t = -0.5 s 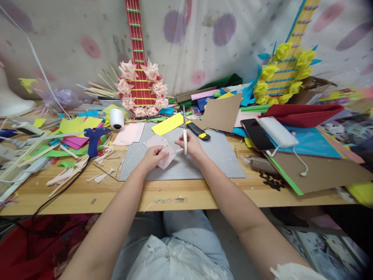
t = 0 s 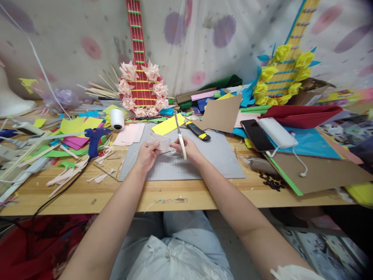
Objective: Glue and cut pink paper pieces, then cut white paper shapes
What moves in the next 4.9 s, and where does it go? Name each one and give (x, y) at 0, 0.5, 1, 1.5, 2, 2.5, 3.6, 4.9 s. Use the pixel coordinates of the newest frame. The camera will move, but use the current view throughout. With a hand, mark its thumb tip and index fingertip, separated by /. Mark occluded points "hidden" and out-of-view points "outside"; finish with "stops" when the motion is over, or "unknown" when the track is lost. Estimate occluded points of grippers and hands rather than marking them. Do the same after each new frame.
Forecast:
white-handled scissors: (180, 138) (185, 138) (182, 148) stops
left hand: (161, 141)/(158, 138) (169, 151)/(165, 142) (160, 144)/(158, 141) (160, 146)/(159, 142) (161, 146)/(159, 143) (161, 147)/(159, 144) (163, 150)/(162, 148) (164, 149)/(162, 146)
right hand: (171, 144)/(176, 144) (177, 145)/(180, 142) (178, 154)/(184, 150) (175, 158)/(183, 153) (175, 156)/(183, 153) (176, 154)/(186, 153) (173, 157)/(182, 155) (174, 150)/(183, 151)

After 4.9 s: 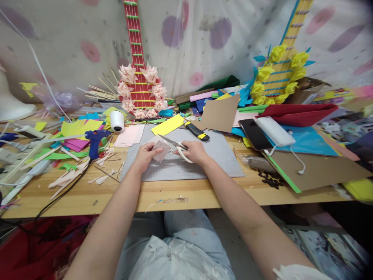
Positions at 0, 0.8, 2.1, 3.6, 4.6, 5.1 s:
white-handled scissors: (178, 148) (181, 150) (182, 150) (183, 136) (175, 147) (192, 139)
small pale pink paper piece: (161, 151) (159, 151) (159, 150) (170, 149) (167, 151) (158, 142)
left hand: (163, 149)/(162, 147) (161, 149)/(159, 146) (161, 149)/(159, 147) (169, 156)/(170, 144) (166, 149)/(158, 136) (162, 143)/(153, 132)
right hand: (174, 151)/(183, 152) (178, 159)/(183, 155) (178, 156)/(187, 156) (172, 147)/(177, 142) (174, 149)/(179, 153) (195, 144)/(196, 143)

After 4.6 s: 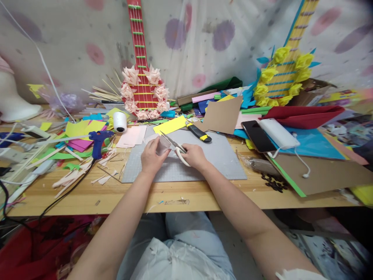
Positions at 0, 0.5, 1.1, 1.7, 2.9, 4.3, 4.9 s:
white-handled scissors: (177, 148) (194, 140) (194, 139) (190, 142) (194, 143) (185, 143) (178, 147)
small pale pink paper piece: (169, 152) (160, 143) (161, 147) (160, 145) (166, 155) (168, 160) (168, 160)
pale pink paper rectangle: (151, 140) hidden hidden hidden (157, 141) (159, 145) (159, 149)
left hand: (168, 150)/(160, 137) (164, 144)/(156, 133) (157, 142)/(154, 137) (159, 148)/(152, 135) (157, 147)/(155, 140) stops
right hand: (176, 150)/(181, 154) (197, 145)/(198, 144) (195, 143)/(197, 140) (187, 144)/(186, 142) (168, 155)/(171, 141) (181, 148)/(186, 143) (174, 156)/(179, 148)

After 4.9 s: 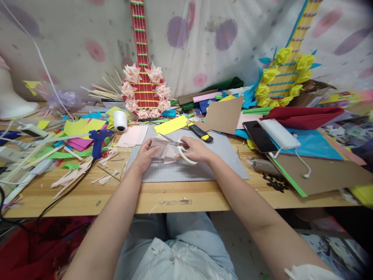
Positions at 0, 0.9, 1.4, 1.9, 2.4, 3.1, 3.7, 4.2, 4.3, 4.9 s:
pale pink paper rectangle: (161, 149) (160, 149) (160, 150) (159, 150) (160, 150) (161, 151) (161, 150) (153, 142) stops
left hand: (161, 147)/(159, 140) (160, 147)/(159, 140) (161, 148)/(161, 141) (162, 148)/(161, 142) (162, 148)/(160, 143) (163, 151)/(163, 145) (163, 151)/(162, 144) (153, 141)/(150, 136) (151, 140)/(148, 134) (154, 140)/(153, 132)

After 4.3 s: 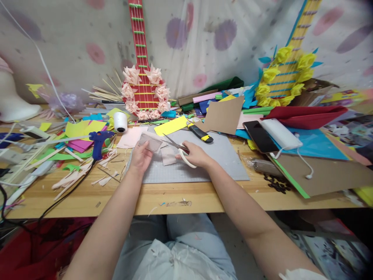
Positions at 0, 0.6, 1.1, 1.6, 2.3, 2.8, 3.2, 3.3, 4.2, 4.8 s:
pale pink paper rectangle: (150, 142) (153, 143) (153, 144) (154, 143) (158, 146) (160, 147) (160, 147) (160, 147) (155, 144) (151, 139)
left hand: (150, 141)/(147, 135) (154, 141)/(152, 133) (153, 142)/(153, 134) (154, 142)/(153, 134) (159, 144)/(159, 136) (161, 145)/(161, 137) (161, 145)/(161, 138) (162, 145)/(162, 138) (155, 143)/(152, 134) (151, 141)/(151, 135)
right hand: (175, 157)/(182, 152) (171, 159)/(178, 152) (171, 158)/(179, 153) (171, 156)/(180, 153) (171, 157)/(179, 152) (171, 154)/(180, 152) (171, 154)/(180, 152) (171, 154)/(179, 152) (179, 147)/(184, 147) (169, 158)/(176, 153)

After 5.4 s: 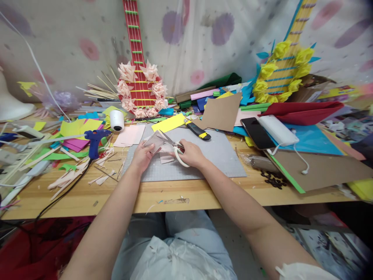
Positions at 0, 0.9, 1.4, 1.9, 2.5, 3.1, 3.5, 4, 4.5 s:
white-handled scissors: (175, 147) (176, 147) (176, 147) (176, 147) (176, 146) (176, 146) (182, 140) (189, 138) (177, 145)
left hand: (156, 144)/(152, 140) (156, 144)/(153, 140) (157, 145)/(155, 138) (156, 146)/(155, 139) (160, 147)/(158, 142) (161, 147)/(160, 141) (159, 145)/(156, 141) (158, 145)/(150, 142) (157, 146)/(151, 142)
right hand: (170, 154)/(178, 149) (170, 154)/(179, 150) (171, 153)/(180, 152) (172, 152)/(181, 152) (171, 151)/(180, 151) (171, 151)/(181, 150) (178, 143)/(186, 146) (185, 141)/(191, 144) (174, 152)/(181, 148)

